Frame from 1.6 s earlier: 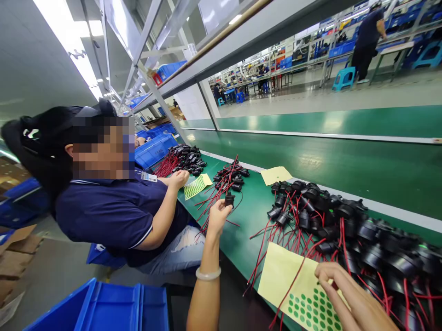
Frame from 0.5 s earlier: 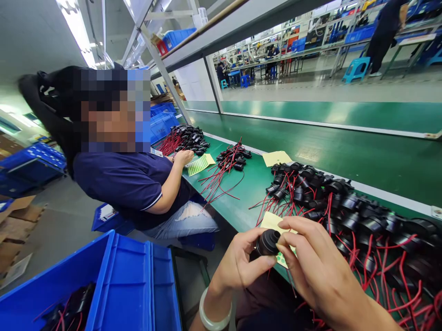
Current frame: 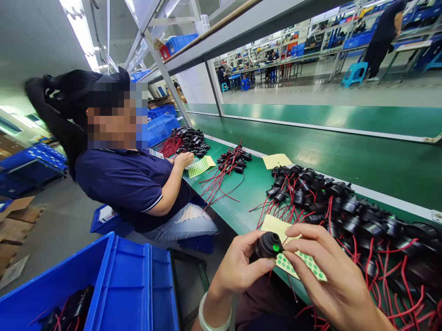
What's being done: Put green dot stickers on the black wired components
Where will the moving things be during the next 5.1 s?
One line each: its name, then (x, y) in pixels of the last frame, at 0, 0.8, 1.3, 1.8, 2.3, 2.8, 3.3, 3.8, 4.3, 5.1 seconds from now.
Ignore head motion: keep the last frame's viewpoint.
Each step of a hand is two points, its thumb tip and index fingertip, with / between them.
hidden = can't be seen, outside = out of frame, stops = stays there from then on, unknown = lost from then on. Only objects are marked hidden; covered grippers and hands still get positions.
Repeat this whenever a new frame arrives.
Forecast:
black wired component: (268, 246) (271, 250) (273, 248) (280, 248) (257, 211) (264, 182) stops
green dot sticker: (276, 247) (277, 252) (280, 251) (270, 226) (263, 210) hidden hidden hidden hidden hidden
left hand: (278, 265)/(281, 246) (286, 271)/(287, 254) (292, 270)/(290, 254) (298, 266)/(295, 251) (266, 219)/(258, 210) (268, 178)/(265, 177) (303, 265)/(309, 256) (298, 262)/(298, 244) (300, 265)/(298, 242) (285, 237)/(286, 229)
right hand: (289, 251)/(282, 248) (302, 267)/(287, 259) (306, 266)/(293, 259) (302, 260)/(290, 252) (317, 254)/(309, 245) (314, 253)/(307, 245) (314, 250)/(307, 247) (308, 251)/(304, 251) (305, 251)/(303, 253) (312, 253)/(311, 257)

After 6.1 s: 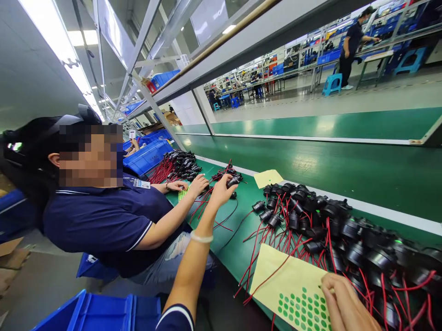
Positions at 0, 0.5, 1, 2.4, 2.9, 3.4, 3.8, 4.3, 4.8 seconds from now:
black wired component: (232, 182) (270, 274) (279, 300) (268, 291) (276, 293) (283, 287) (260, 207) (263, 204) (263, 204)
green dot sticker: hidden hidden hidden (275, 289) (283, 290) (292, 286) hidden hidden hidden
left hand: (239, 184)/(236, 178) (273, 281)/(271, 261) (280, 298)/(279, 279) (274, 292)/(270, 275) (283, 297)/(278, 278) (285, 293)/(286, 273) (262, 212)/(260, 205) (294, 257)/(295, 244) (304, 319)/(302, 281)
right hand: (327, 287)/(324, 289) (306, 305)/(297, 310) (304, 321)/(292, 310) (299, 320)/(283, 303) (298, 314)/(290, 303) (296, 295)/(295, 292) (327, 303)/(325, 291) (335, 304)/(328, 299) (310, 292)/(304, 291)

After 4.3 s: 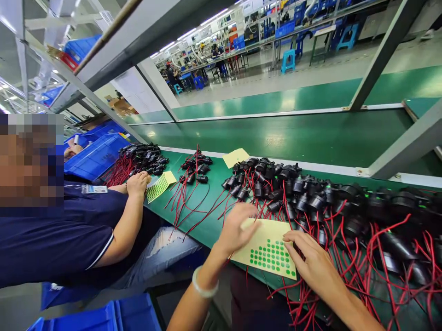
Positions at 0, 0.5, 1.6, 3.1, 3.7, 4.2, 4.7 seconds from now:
black wired component: hidden hidden hidden (206, 184) (225, 250) (222, 251) (219, 253)
left hand: (257, 219)/(257, 209) (270, 262)/(267, 236) (271, 262)/(266, 236) (209, 184)/(207, 183) (237, 256)/(226, 237) (232, 255)/(222, 241) (228, 256)/(218, 242)
right hand: (287, 243)/(283, 242) (272, 241)/(269, 242) (272, 244)/(267, 244) (268, 228)/(269, 235) (241, 250)/(235, 257) (236, 254)/(230, 254) (236, 258)/(226, 258)

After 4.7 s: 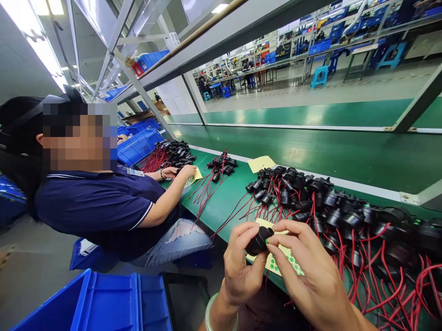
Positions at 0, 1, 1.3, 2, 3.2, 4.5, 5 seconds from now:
black wired component: (259, 240) (262, 248) (258, 245) (270, 183) hidden hidden hidden
black wired component: hidden hidden hidden hidden hidden (182, 241) (244, 268)
left hand: (262, 247)/(259, 230) (268, 257)/(261, 238) (268, 255)/(258, 236) (273, 186)/(273, 178) (235, 170)/(232, 167) (196, 241)/(185, 225) (251, 279)/(249, 257)
right hand: (278, 247)/(269, 244) (284, 262)/(271, 254) (284, 261)/(271, 253) (308, 249)/(303, 245) (304, 255)/(303, 258) (309, 258)/(302, 262) (309, 255)/(304, 259)

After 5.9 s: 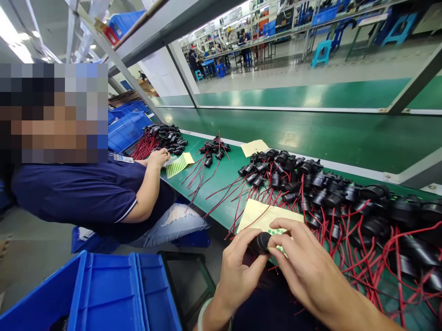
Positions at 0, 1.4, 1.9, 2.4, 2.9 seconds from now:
right hand: (278, 249)/(270, 252) (285, 258)/(269, 248) (287, 258)/(269, 251) (279, 253)/(274, 255) (276, 250)/(266, 244)

